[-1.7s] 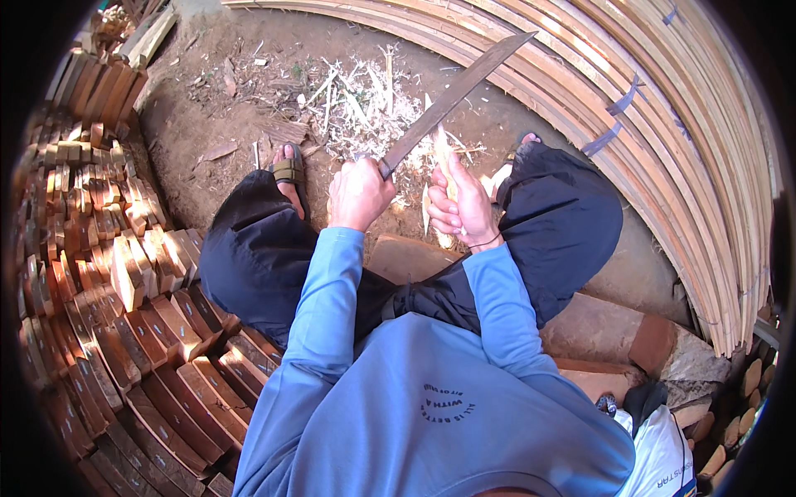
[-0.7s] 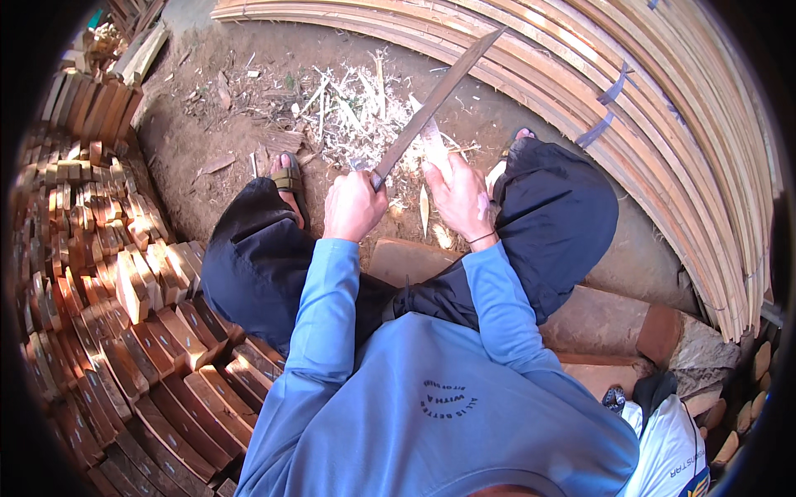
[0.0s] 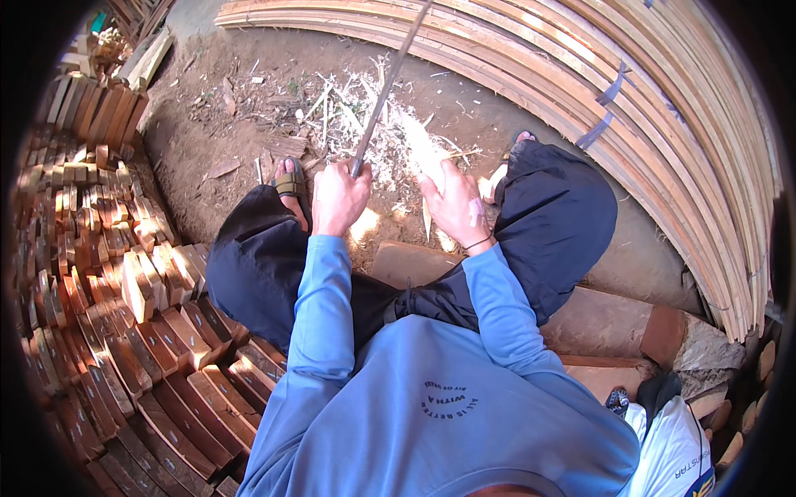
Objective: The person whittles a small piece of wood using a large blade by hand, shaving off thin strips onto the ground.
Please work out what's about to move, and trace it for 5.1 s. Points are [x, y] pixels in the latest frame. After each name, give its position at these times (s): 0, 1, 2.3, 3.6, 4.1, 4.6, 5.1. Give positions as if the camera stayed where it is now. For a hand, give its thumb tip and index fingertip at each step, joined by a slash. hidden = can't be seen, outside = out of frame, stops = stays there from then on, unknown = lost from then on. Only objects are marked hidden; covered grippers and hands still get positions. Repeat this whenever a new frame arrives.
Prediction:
long steel machete: [388, 84] [367, 77] [391, 91] [333, 77] [436, 127] [346, 98] [441, 121]
small pale pointed piece of wood: [425, 153] [418, 168] [431, 146] [420, 162] [435, 159] [421, 154] [435, 162]
left hand: [366, 168]/[359, 178] [361, 153]/[355, 160] [369, 176]/[360, 185] [340, 150]/[334, 162] [372, 191]/[363, 190] [346, 162]/[335, 172] [378, 184]/[368, 185]
right hand: [424, 177]/[437, 173] [420, 193]/[430, 187] [429, 169]/[430, 182] [428, 196]/[430, 208] [429, 180]/[429, 189] [427, 190]/[426, 199] [443, 162]/[435, 189]

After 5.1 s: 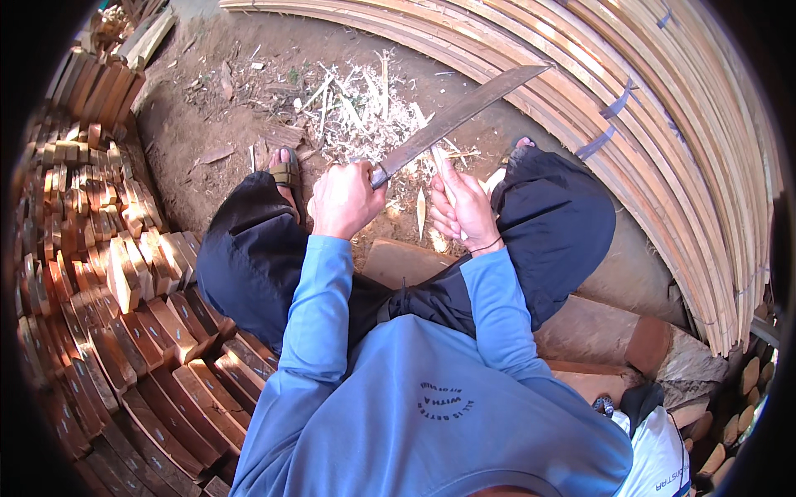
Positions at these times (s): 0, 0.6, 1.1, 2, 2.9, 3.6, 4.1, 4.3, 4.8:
long steel machete: [448, 121] [377, 75] [460, 120] [430, 78] [445, 100] [338, 66] [445, 105] [444, 103] [340, 82]
left hand: [378, 180]/[367, 180] [360, 150]/[351, 162] [390, 182]/[377, 182] [377, 161]/[359, 174] [376, 177]/[365, 175] [344, 147]/[336, 158] [378, 181]/[369, 182] [380, 176]/[371, 177] [346, 150]/[336, 159]
right hand: [448, 162]/[437, 189] [447, 169]/[439, 200] [448, 166]/[443, 195] [455, 167]/[452, 204] [449, 164]/[438, 193] [447, 172]/[439, 198] [432, 170]/[431, 183] [432, 170]/[433, 180] [431, 188]/[438, 185]

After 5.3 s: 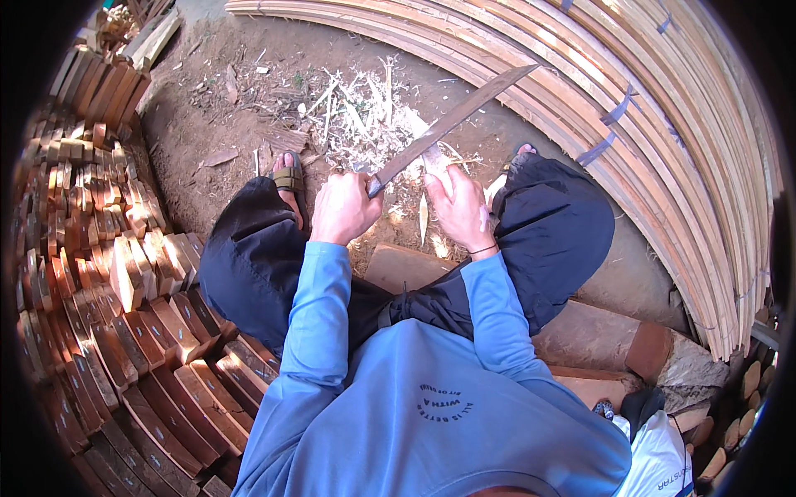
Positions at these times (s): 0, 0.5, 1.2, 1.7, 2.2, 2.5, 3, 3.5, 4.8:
long steel machete: [443, 125] [445, 120] [349, 79] [418, 105] [434, 113] [351, 80] [447, 125] [445, 107] [425, 105]
small pale pointed piece of wood: [433, 158] [434, 159] [420, 179] [439, 160] [442, 161] [432, 164] [441, 158] [436, 166] [434, 167]
left hand: [374, 192]/[363, 196] [380, 191]/[370, 186] [347, 149]/[337, 156] [363, 179]/[351, 189] [371, 187]/[360, 186] [347, 153]/[339, 165] [379, 192]/[373, 189] [377, 176]/[370, 172] [368, 170]/[357, 171]
right hand: [429, 177]/[442, 182] [429, 177]/[442, 179] [426, 209]/[436, 205] [438, 183]/[448, 180] [437, 180]/[445, 178] [433, 193]/[441, 193] [436, 180]/[434, 183] [434, 188]/[432, 195] [430, 194]/[427, 199]

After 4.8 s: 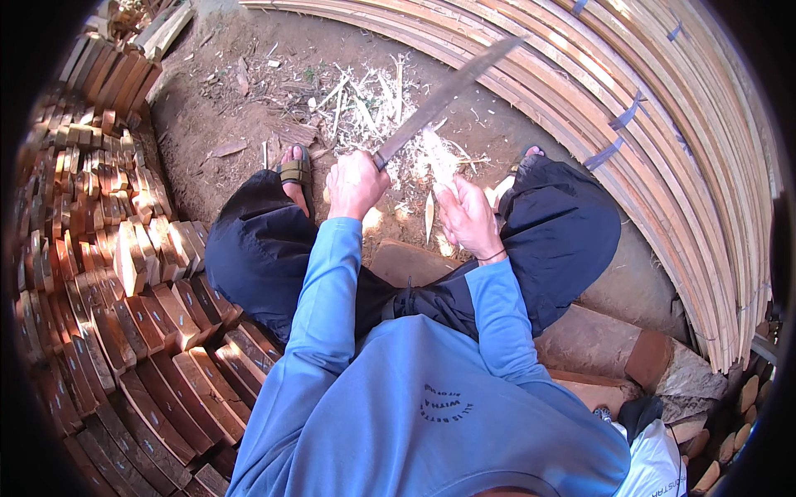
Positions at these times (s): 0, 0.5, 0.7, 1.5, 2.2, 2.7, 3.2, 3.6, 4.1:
long steel machete: [435, 103] [421, 102] [428, 105] [430, 113] [382, 86] [417, 106] [437, 118] [445, 115] [450, 103]
left hand: [376, 165]/[365, 166] [373, 178]/[362, 190] [377, 176]/[366, 184] [385, 185]/[374, 192] [366, 171]/[361, 169] [372, 201]/[377, 201] [388, 184]/[371, 196] [385, 180]/[374, 182] [388, 173]/[379, 172]
right hand: [437, 191]/[434, 196] [438, 184]/[448, 184] [439, 187]/[450, 185] [446, 184]/[454, 178] [444, 181]/[456, 180] [448, 178]/[459, 182] [440, 177]/[451, 182] stops

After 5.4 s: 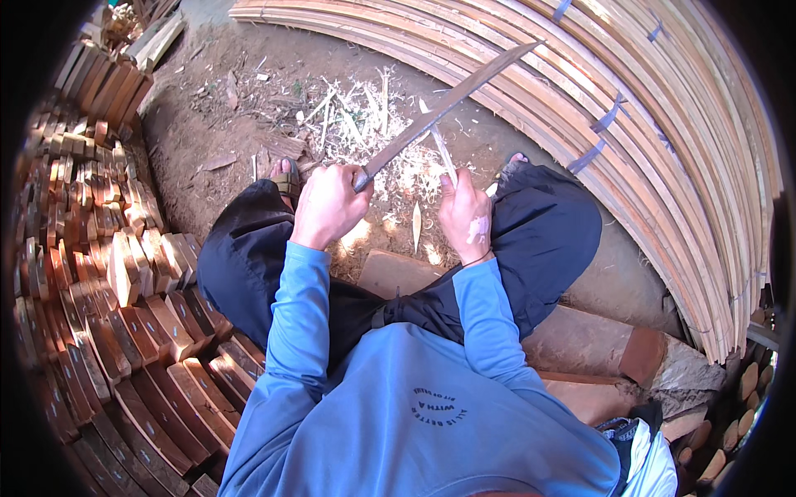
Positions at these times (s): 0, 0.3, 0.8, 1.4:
long steel machete: [432, 116] [421, 118] [311, 74] [349, 67]
small pale pointed piece of wood: [442, 148] [432, 163] [470, 151] [444, 154]
left hand: [368, 181]/[354, 191] [367, 185]/[355, 189] [329, 132]/[321, 142] [349, 141]/[338, 163]
right hand: [443, 178]/[454, 181] [436, 184]/[444, 188] [457, 194]/[463, 200] [441, 184]/[434, 199]

